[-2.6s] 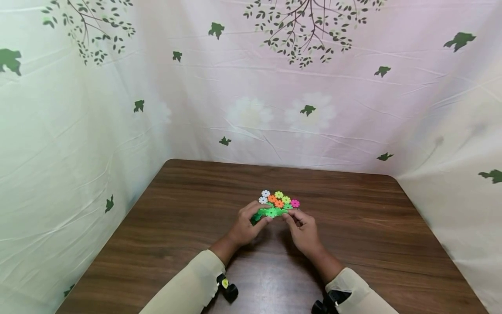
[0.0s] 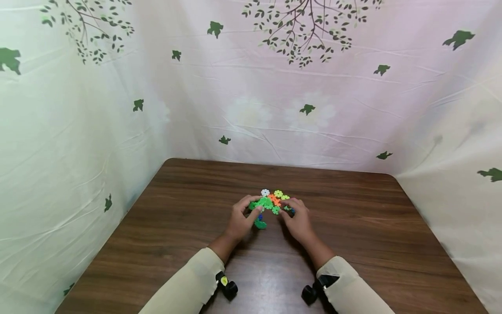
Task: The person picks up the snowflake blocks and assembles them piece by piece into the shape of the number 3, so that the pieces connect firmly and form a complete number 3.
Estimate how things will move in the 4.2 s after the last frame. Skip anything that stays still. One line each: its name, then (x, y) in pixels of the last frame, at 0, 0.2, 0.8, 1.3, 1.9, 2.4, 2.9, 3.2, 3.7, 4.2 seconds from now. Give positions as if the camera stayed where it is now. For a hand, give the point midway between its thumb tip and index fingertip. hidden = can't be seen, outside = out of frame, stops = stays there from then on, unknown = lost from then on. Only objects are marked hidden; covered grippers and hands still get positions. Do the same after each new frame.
right hand: (283, 208) (282, 210) (280, 214) (280, 216) (280, 217) (278, 218) (279, 218) (279, 219) (277, 214) (277, 210)

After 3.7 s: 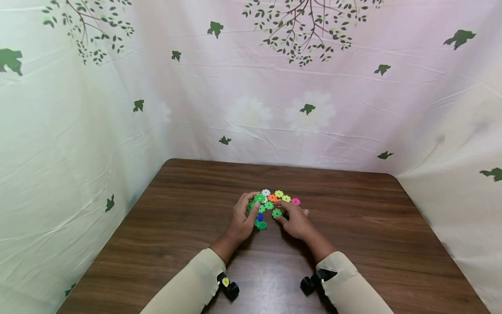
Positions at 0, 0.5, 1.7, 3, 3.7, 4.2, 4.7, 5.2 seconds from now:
green snowflake block: (277, 213) (277, 207) (274, 201) hidden hidden hidden hidden hidden
right hand: (278, 212) (279, 208) (274, 203) (295, 200) (292, 209) (292, 210) (292, 209) (288, 203)

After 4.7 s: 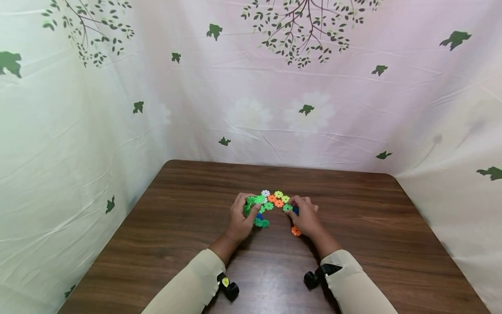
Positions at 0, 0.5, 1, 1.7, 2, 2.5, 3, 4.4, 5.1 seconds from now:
green snowflake block: (287, 208) (283, 200) (277, 199) (273, 198) (271, 201) (269, 203) hidden hidden hidden
right hand: (291, 210) (286, 204) (281, 204) (276, 205) (274, 208) (273, 210) (277, 204) (272, 207) (274, 202)

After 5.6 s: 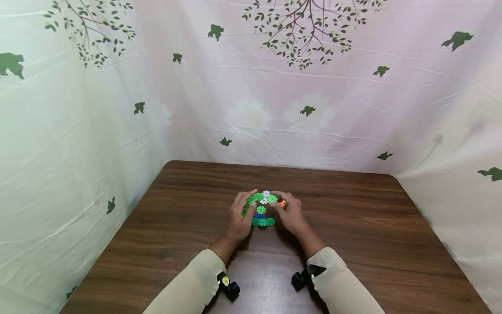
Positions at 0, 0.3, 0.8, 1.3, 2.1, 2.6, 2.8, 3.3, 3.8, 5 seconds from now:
right hand: (274, 200) (271, 200) (268, 202) (267, 201) (275, 200) (270, 207) (269, 208) (266, 215) (267, 215) (271, 211)

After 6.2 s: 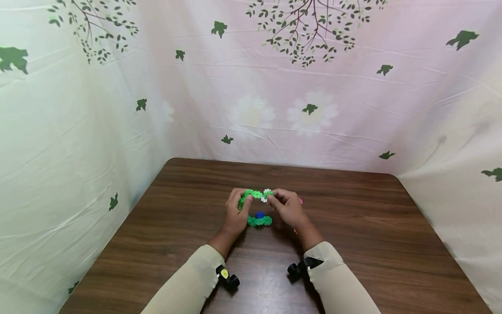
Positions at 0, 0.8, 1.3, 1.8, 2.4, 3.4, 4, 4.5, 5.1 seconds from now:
green snowflake block: (267, 194) (266, 195) (267, 194) (268, 191) (265, 181) (247, 177) (248, 180) (250, 182) (255, 183)
right hand: (271, 200) (270, 202) (271, 199) (271, 195) (277, 187) (297, 194) (304, 208) (305, 214) (302, 207)

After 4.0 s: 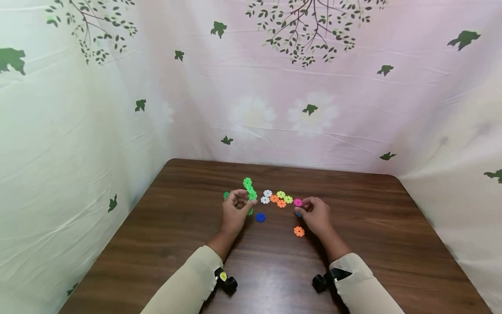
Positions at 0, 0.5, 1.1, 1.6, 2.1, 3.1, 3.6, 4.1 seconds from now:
light blue snowflake block: (299, 213) (301, 212) (300, 207) (283, 205) (276, 202) (268, 205) stops
right hand: (304, 209) (305, 215) (301, 208) (287, 207) (278, 204) (268, 205) stops

